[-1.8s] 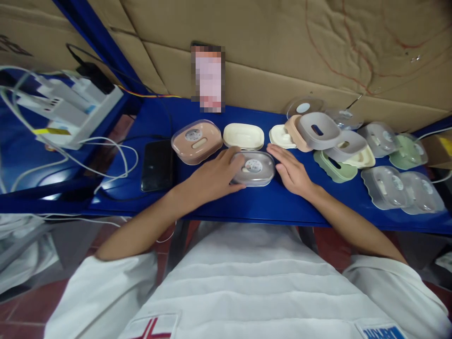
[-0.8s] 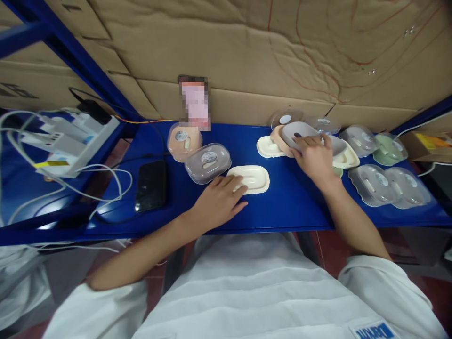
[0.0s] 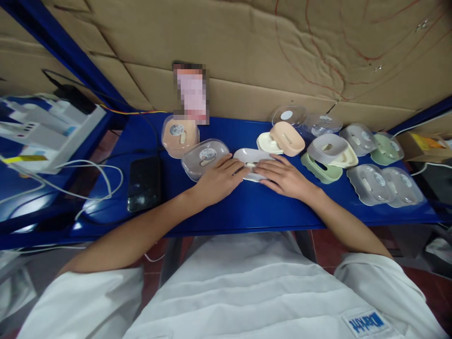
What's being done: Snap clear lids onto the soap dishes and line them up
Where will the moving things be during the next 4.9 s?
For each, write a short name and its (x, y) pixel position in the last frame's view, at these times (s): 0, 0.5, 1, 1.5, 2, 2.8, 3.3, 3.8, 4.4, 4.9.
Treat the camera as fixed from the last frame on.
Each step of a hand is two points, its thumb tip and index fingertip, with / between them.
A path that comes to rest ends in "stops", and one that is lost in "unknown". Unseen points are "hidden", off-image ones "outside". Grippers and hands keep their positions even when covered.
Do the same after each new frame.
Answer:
gray soap dish with clear lid: (205, 158) (205, 158) (205, 158) (205, 158) (205, 158) (204, 156) (213, 141) stops
cream soap dish base: (252, 179) (257, 184) (257, 187) hidden hidden hidden hidden hidden hidden hidden
lavender slotted soap tray: (252, 163) (254, 171) (253, 173) (258, 170) (250, 169) (245, 156) (241, 130) stops
clear lid with sticker: (288, 115) (289, 113) (271, 151) (259, 166) (252, 165) (246, 152) (241, 124) stops
cream soap dish base: (268, 143) (268, 143) (268, 143) (268, 143) (268, 143) (268, 143) (270, 142) (277, 142) (268, 169) (258, 185)
peach slotted soap tray: (287, 137) (287, 137) (287, 137) (287, 137) (287, 137) (287, 137) (293, 138) (244, 161) (252, 149) (259, 163)
left hand: (241, 177)/(248, 172) (246, 183)/(246, 181) (243, 183)/(246, 175) (245, 181)/(249, 171) (244, 180)/(245, 170) (230, 164)/(227, 158) (236, 168)/(240, 154) (244, 186)/(254, 176) (232, 171)/(244, 174) (237, 179)/(248, 182)
right hand: (261, 183)/(251, 173) (285, 121)/(276, 109) (287, 150)/(280, 146) (270, 192)/(264, 167) (267, 181)/(254, 166) (250, 174)/(247, 150) (265, 150)/(269, 129) (272, 168)/(259, 160) (276, 162)/(273, 152) (279, 159)/(272, 140)

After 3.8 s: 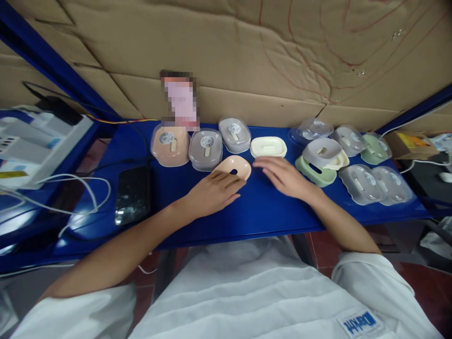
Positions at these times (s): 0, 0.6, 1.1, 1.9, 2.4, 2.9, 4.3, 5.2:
cream soap dish base: (268, 147) (260, 174) (251, 190) (245, 190) (247, 190) (248, 192) hidden hidden
peach slotted soap tray: (232, 169) (237, 159) (246, 172) (243, 175) (244, 176) (245, 177) (248, 176) (258, 138)
clear lid with sticker: (315, 129) (315, 129) (315, 129) (315, 129) (312, 132) (294, 136) (249, 171) (259, 132)
lavender slotted soap tray: (322, 153) (322, 153) (322, 153) (322, 153) (322, 153) (322, 153) (322, 153) (291, 157)
left hand: (237, 192)/(248, 182) (224, 178)/(236, 180) (230, 186)/(241, 188) (236, 188)/(240, 184) (237, 189)/(239, 185) (237, 189)/(240, 187) (237, 188)/(239, 163) (238, 189)/(248, 173)
right hand: (264, 173)/(252, 165) (269, 167)/(265, 156) (271, 164)/(264, 145) (254, 192)/(243, 172) (292, 139)/(297, 122) (296, 138)/(304, 122) (259, 191)/(246, 172) (286, 173)/(283, 166)

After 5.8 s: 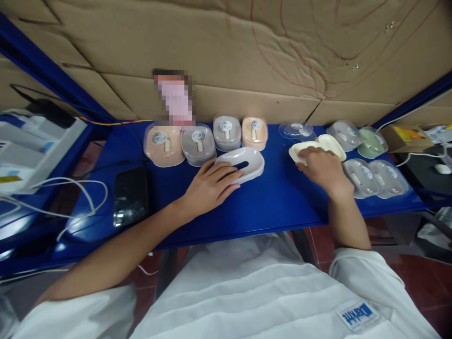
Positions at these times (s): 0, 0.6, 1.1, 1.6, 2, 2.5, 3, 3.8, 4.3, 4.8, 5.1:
lavender slotted soap tray: (242, 165) (237, 166) (242, 173) (243, 174) (245, 173) (240, 174) (241, 174) (238, 175) stops
cream soap dish base: (304, 152) (241, 189) hidden hidden hidden hidden hidden hidden hidden hidden hidden
clear lid with sticker: (297, 131) (297, 131) (289, 135) (283, 152) (258, 162) (261, 158) (242, 169) (239, 171) stops
left hand: (237, 184)/(243, 175) (239, 185)/(242, 174) (238, 193)/(247, 181) (234, 192)/(245, 184) (235, 192)/(242, 182) (233, 193)/(231, 186) (230, 188)/(231, 162) (235, 190)/(234, 157) stops
right hand: (298, 163)/(300, 157) (271, 162)/(264, 160) (286, 144)/(292, 126) (288, 161)/(283, 144) (268, 171)/(261, 153) (264, 172)/(260, 153) (260, 182)/(246, 170) (251, 186)/(236, 169) (251, 188)/(237, 173) stops

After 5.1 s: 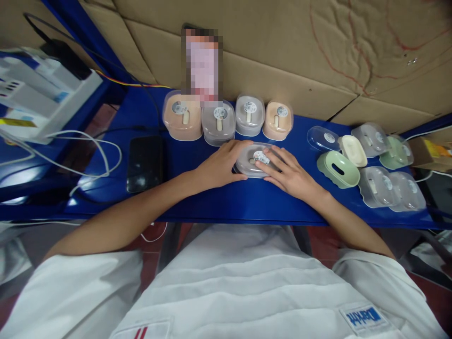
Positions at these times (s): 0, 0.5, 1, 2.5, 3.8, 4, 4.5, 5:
lavender slotted soap tray: (254, 162) (254, 162) (262, 156) (269, 105) stops
clear lid with sticker: (256, 158) (255, 157) (264, 152) (270, 98) stops
clear lid with sticker: (324, 138) (324, 138) (324, 138) (256, 162) (246, 159) stops
green slotted soap tray: (338, 169) (338, 169) (338, 169) (330, 175) (276, 183) (278, 180) (274, 171) (273, 165)
cream soap dish base: (353, 151) (353, 151) (353, 151) (353, 151) (293, 159) (292, 159) hidden hidden
left hand: (250, 178)/(256, 145) (250, 180)/(254, 147) (251, 174)/(258, 141) (251, 182)/(256, 169) (257, 192)/(267, 186) (258, 189)/(269, 185) (257, 180)/(265, 178) (257, 181)/(264, 175)
right hand: (267, 180)/(254, 162) (267, 180)/(253, 163) (270, 177)/(266, 145) (316, 156)/(315, 161) (292, 165)/(281, 159) (297, 153)/(289, 143) (280, 191)/(269, 154) (278, 187)/(270, 154)

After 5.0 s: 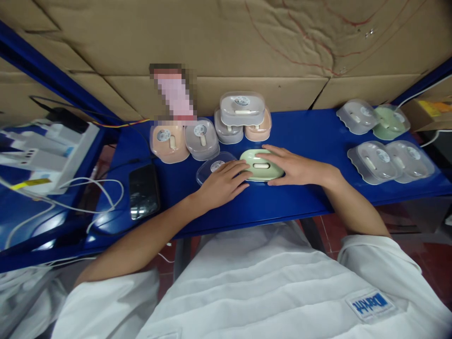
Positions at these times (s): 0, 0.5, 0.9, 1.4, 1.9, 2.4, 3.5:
clear lid with sticker: (215, 168) (215, 168) (215, 168) (218, 172) (222, 163) (236, 167) (248, 162)
green slotted soap tray: (261, 166) (258, 168) (254, 168) (258, 162) (252, 162) (249, 164) (244, 167)
left hand: (247, 184)/(253, 177) (244, 183)/(248, 177) (241, 182)/(244, 178) (222, 192)/(227, 170) (217, 166)/(221, 157) (222, 173)/(223, 163) (236, 181)/(242, 159)
right hand: (269, 186)/(254, 156) (265, 186)/(250, 155) (263, 188)/(248, 159) (277, 178)/(265, 142) (271, 175)/(260, 141) (266, 178)/(257, 142) (257, 180)/(249, 146)

